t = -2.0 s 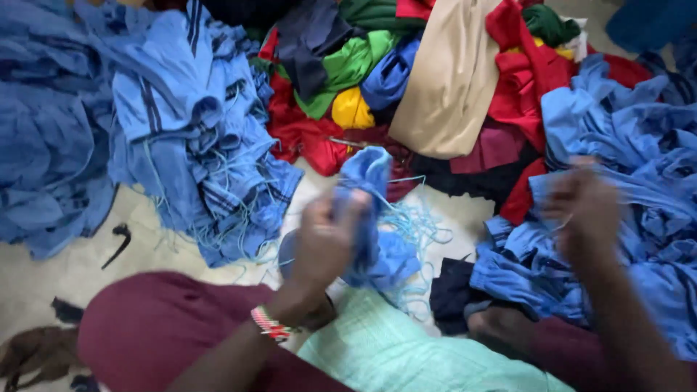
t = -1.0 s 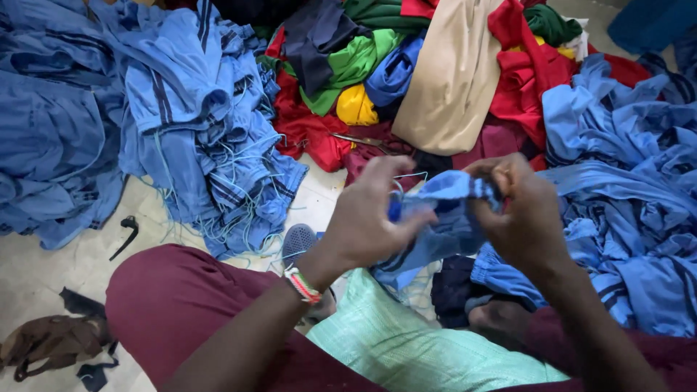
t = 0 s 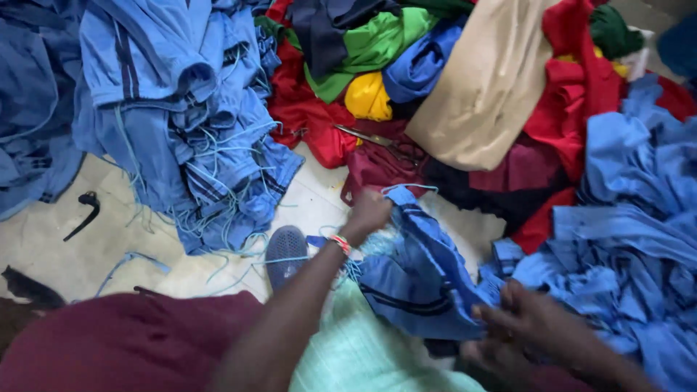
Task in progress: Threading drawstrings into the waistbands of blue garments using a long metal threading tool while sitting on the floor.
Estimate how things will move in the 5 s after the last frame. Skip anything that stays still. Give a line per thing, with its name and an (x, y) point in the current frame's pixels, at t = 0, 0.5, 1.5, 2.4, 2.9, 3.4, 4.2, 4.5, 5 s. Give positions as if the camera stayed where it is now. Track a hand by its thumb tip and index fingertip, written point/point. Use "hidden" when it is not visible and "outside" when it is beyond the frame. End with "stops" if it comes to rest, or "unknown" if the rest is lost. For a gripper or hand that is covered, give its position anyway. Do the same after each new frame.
blue track pants with navy stripes: (419, 272) (410, 251) (387, 238) (387, 238) (387, 238) (395, 254) (253, 191) (48, 101) (48, 101)
metal scissors: (381, 143) (381, 144) (356, 299) (353, 149) (373, 143) stops
long metal threading tool: hidden hidden hidden (365, 274) (434, 269) hidden hidden (475, 273) (541, 306)
light blue drawstring cord: (370, 248) (358, 232) (308, 260) (302, 236) outside stops
left hand: (385, 198)/(387, 214) (368, 221)/(370, 238) (298, 248)/(296, 240) (373, 285)/(368, 267) (435, 272)/(433, 262) (387, 266)/(387, 258) (215, 71)/(218, 68) (319, 196)/(323, 177) (505, 336)/(499, 322)
right hand: (487, 316)/(509, 313) (404, 174)/(408, 163) (394, 290)/(400, 295) (367, 183)/(378, 164) (434, 287)/(412, 265) outside outside/(431, 380) (495, 304)/(511, 317) (572, 273)/(555, 249)

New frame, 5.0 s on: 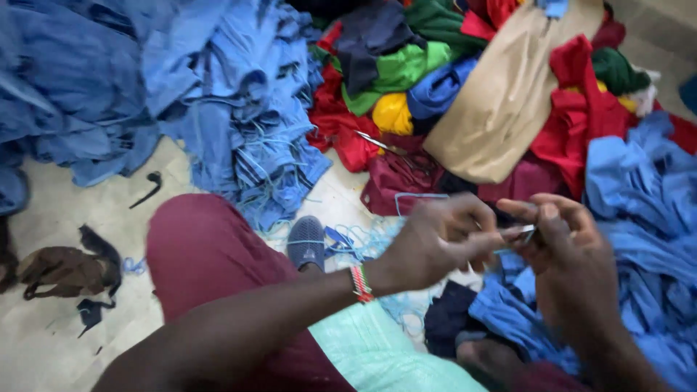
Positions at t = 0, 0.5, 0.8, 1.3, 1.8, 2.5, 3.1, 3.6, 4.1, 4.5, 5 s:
long metal threading tool: (521, 232) (473, 235) (473, 213) (492, 216) (469, 250) (496, 223) (496, 219) (497, 220) (501, 221) (506, 223) (495, 225)
light blue drawstring cord: (392, 256) (436, 272) (444, 272) (448, 276) (448, 280) (453, 274) (451, 272) (448, 271) (451, 270) (439, 278) (444, 268)
left hand: (491, 243)/(488, 235) (473, 200)/(477, 192) (467, 208)/(489, 198) (484, 229)/(489, 214) (494, 228)/(493, 217) (495, 232)/(494, 221) (495, 230)/(492, 203) (494, 229)/(491, 201) (502, 231)/(498, 196) (505, 234)/(518, 210) (508, 235)/(518, 235)
right hand: (544, 213)/(535, 202) (478, 245)/(467, 241) (516, 228)/(510, 215) (511, 231)/(509, 218) (509, 229)/(509, 211) (507, 229)/(498, 226) (511, 233)/(520, 201) (512, 231)/(503, 213) (514, 231)/(504, 219) (556, 218)/(545, 206) (632, 233)/(663, 196)

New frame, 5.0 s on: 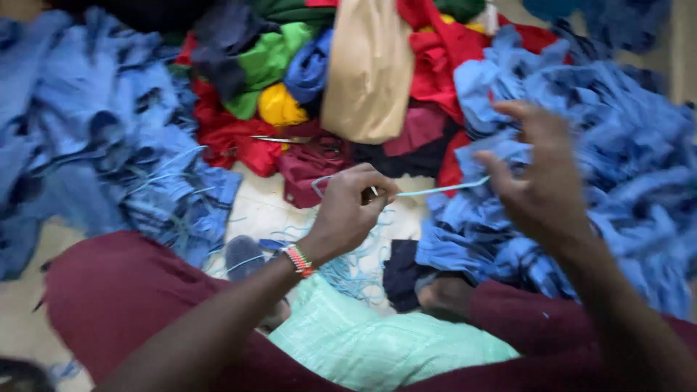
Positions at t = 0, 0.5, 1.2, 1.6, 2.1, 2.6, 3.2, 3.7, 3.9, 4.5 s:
long metal threading tool: (376, 193) (424, 188) (642, 132) (563, 151) (475, 173) (396, 192) (412, 113) (399, 108) (405, 114) (410, 111)
blue track pants with navy stripes: hidden hidden (502, 154) (538, 86) (386, 125) (334, 202) (345, 210) (352, 215) (341, 209) (350, 237)
light blue drawstring cord: (365, 245) (369, 241) (416, 189) (393, 221) (323, 291) stops
left hand: (389, 198)/(398, 195) (414, 157)/(416, 151) (506, 187)/(507, 162) (486, 59)/(493, 55) (376, 132)/(321, 43) (298, 167)/(284, 130) (262, 176)/(258, 168) (309, 193)/(320, 169) (294, 192)/(308, 187) (329, 236)/(344, 176)
right hand: (475, 160)/(484, 120) (429, 188)/(427, 205) (676, 91)/(638, 115) (620, 99)/(635, 110) (416, 76)/(436, 85) (349, 213)/(393, 178) (407, 188)/(417, 165) (386, 168)/(396, 141) (396, 197)/(421, 155) (367, 187)/(395, 171)

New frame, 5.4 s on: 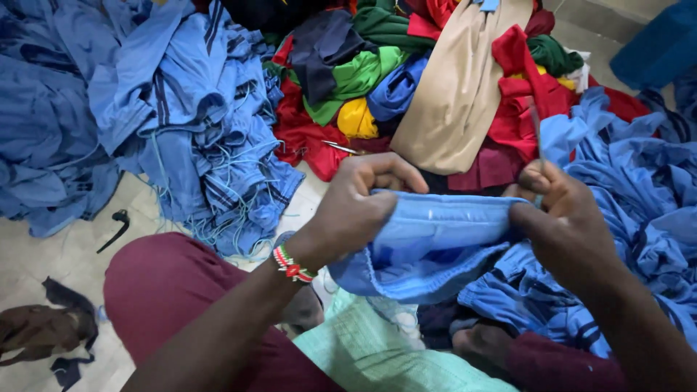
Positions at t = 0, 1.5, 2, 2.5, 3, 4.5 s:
blue track pants with navy stripes: (425, 245) (418, 272) (430, 243) (441, 237) (444, 239) (440, 253)
left hand: (389, 203)/(421, 195) (438, 258)/(470, 226) (421, 210)/(423, 205) (417, 210)/(430, 198) (416, 211)/(432, 198) (413, 225)/(443, 203)
right hand: (512, 213)/(528, 197) (453, 245)/(479, 241) (443, 206)/(443, 197) (455, 190)/(458, 191) (469, 192)/(469, 194) (450, 214)/(454, 202)

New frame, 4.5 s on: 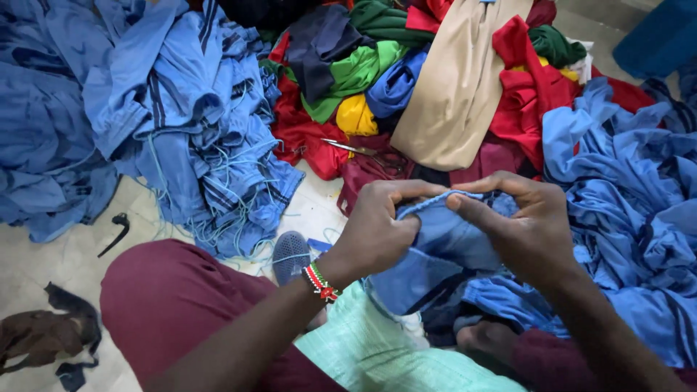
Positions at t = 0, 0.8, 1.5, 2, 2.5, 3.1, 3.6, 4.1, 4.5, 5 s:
blue track pants with navy stripes: (441, 250) (432, 232) (443, 248) (448, 225) (435, 243) (430, 239) (431, 265) (431, 268) (443, 260) (460, 242)
left hand: (413, 223)/(444, 200) (393, 219)/(427, 187) (457, 216)/(436, 235) (453, 217)/(451, 244) (430, 217)/(430, 216) (388, 207)/(412, 190) (418, 227)/(426, 208) (429, 231)/(431, 236) (446, 223)/(424, 253) (468, 228)/(437, 269)
right hand: (451, 211)/(454, 198) (450, 197)/(461, 186) (507, 170)/(438, 207) (496, 222)/(514, 219) (448, 231)/(467, 216) (472, 190)/(467, 190) (431, 228)/(437, 215) (457, 220)/(462, 243) (514, 194)/(482, 232) (508, 228)/(520, 228)

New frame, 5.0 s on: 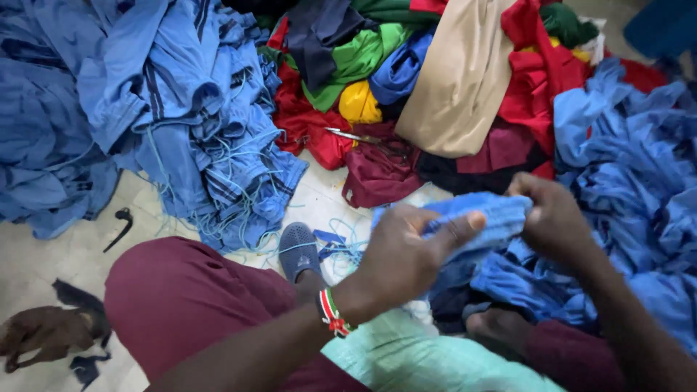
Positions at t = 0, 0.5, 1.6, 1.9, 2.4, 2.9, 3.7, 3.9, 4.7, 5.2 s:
blue track pants with navy stripes: (463, 234) (461, 228) (448, 257) (460, 241) (447, 246) (429, 199) (446, 226) (446, 243) (437, 269) (445, 236)
left hand: (470, 221)/(439, 265) (449, 223)/(442, 243) (421, 229)/(448, 200) (432, 225)/(448, 217) (467, 235)/(446, 254) (412, 175)/(420, 198) (432, 209)/(435, 214) (426, 210)/(431, 204) (442, 208)/(447, 204) (456, 191)/(447, 146)
right hand: (512, 218)/(524, 218) (472, 262)/(471, 211) (436, 221)/(447, 200) (481, 198)/(494, 207) (549, 190)/(459, 222) (583, 176)/(580, 187) (462, 217)/(469, 198) (465, 199)/(477, 197) (451, 212)/(451, 216) (476, 164)/(470, 183)

